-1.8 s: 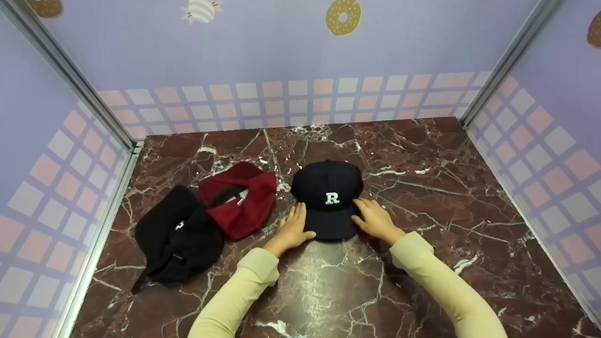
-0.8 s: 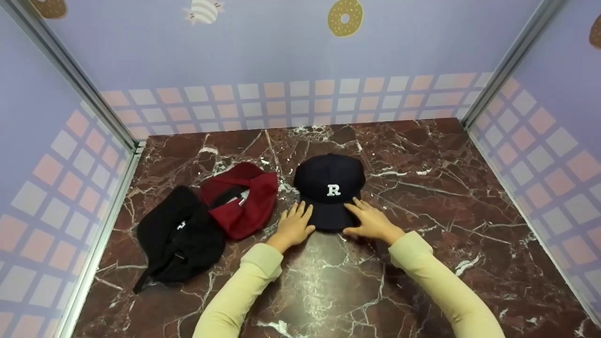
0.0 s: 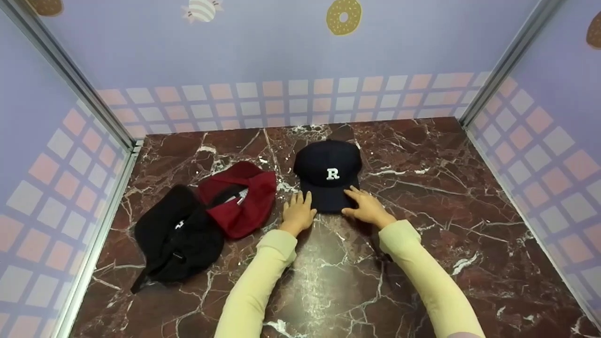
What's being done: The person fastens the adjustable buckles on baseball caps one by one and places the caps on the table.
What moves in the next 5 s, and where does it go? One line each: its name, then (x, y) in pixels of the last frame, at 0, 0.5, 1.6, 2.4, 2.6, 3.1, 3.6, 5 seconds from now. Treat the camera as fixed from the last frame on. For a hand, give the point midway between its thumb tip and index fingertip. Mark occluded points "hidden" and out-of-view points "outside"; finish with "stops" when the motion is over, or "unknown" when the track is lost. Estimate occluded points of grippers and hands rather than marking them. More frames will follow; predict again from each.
navy baseball cap with white R: (329, 174) (327, 166) (339, 160) stops
red Colorado baseball cap: (239, 198) (239, 198) (234, 197) (243, 197) (250, 199) (273, 201) (288, 200) (304, 196)
right hand: (340, 196) (338, 191) (347, 194) (347, 195) (348, 195) (349, 194) (351, 193) (360, 187)

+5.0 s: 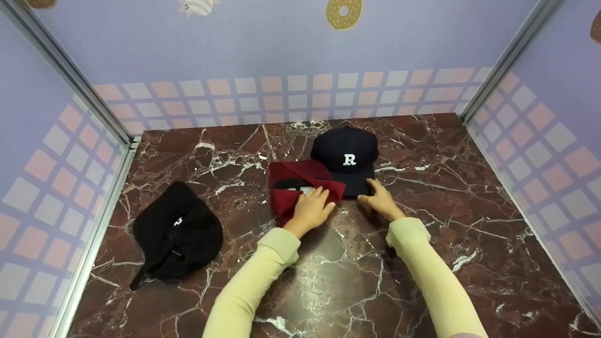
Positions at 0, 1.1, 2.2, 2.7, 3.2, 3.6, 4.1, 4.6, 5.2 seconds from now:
red Colorado baseball cap: (303, 192) (303, 195) (309, 195) (306, 198) (310, 202) (310, 203) (312, 206) stops
left hand: (326, 193) (299, 195) (285, 186) (288, 187) stops
right hand: (360, 184) (331, 182) (345, 186) (331, 187) (317, 197) (314, 217) (318, 225) (330, 222) (331, 212)

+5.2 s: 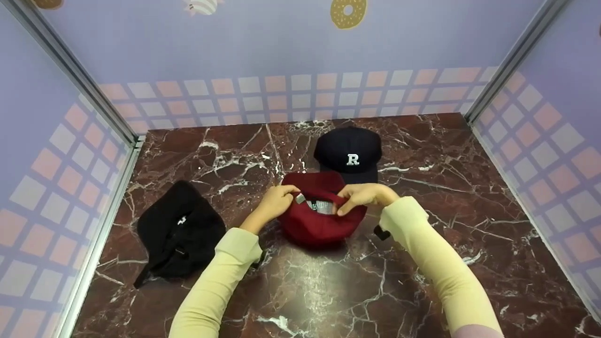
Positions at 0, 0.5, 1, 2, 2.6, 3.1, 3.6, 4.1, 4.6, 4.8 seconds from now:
left hand: (293, 190) (296, 194) (300, 194) (301, 202) (302, 206) stops
right hand: (335, 212) (333, 195) (329, 186) (320, 194) (319, 201) (317, 205) stops

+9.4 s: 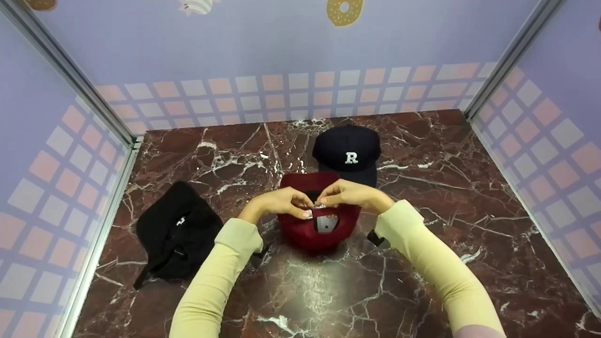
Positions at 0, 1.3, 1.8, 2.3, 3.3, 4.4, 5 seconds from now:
red Colorado baseball cap: (316, 211) (316, 211) (315, 211) (314, 214) (314, 198) (314, 222) (313, 223)
left hand: (308, 208) (274, 198) (278, 208) (278, 206) (279, 184) (277, 201) (272, 172)
right hand: (317, 200) (355, 189) (345, 199) (341, 202) (344, 175) (345, 192) (332, 164)

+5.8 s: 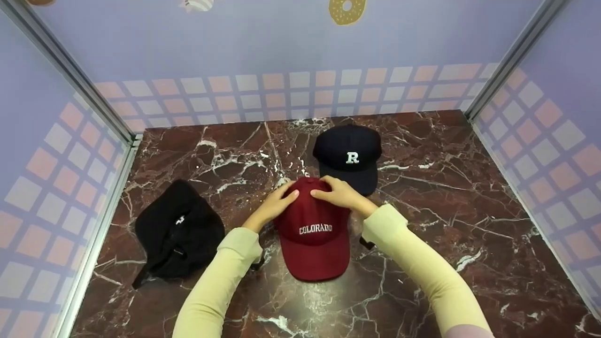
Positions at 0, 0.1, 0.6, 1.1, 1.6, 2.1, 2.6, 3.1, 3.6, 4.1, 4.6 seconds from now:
red Colorado baseball cap: (314, 227) (314, 227) (315, 232) (316, 237) (316, 241) (316, 242) (315, 242) (315, 242) (313, 241) (313, 231) (314, 225)
left hand: (295, 182) (295, 183) (297, 185) (297, 189) (297, 195) (298, 195) (293, 192) (283, 204) (281, 205) (281, 193) (276, 186)
right hand: (311, 184) (311, 184) (317, 187) (320, 189) (321, 193) (322, 193) (328, 190) (343, 202) (343, 205) (340, 192) (344, 183)

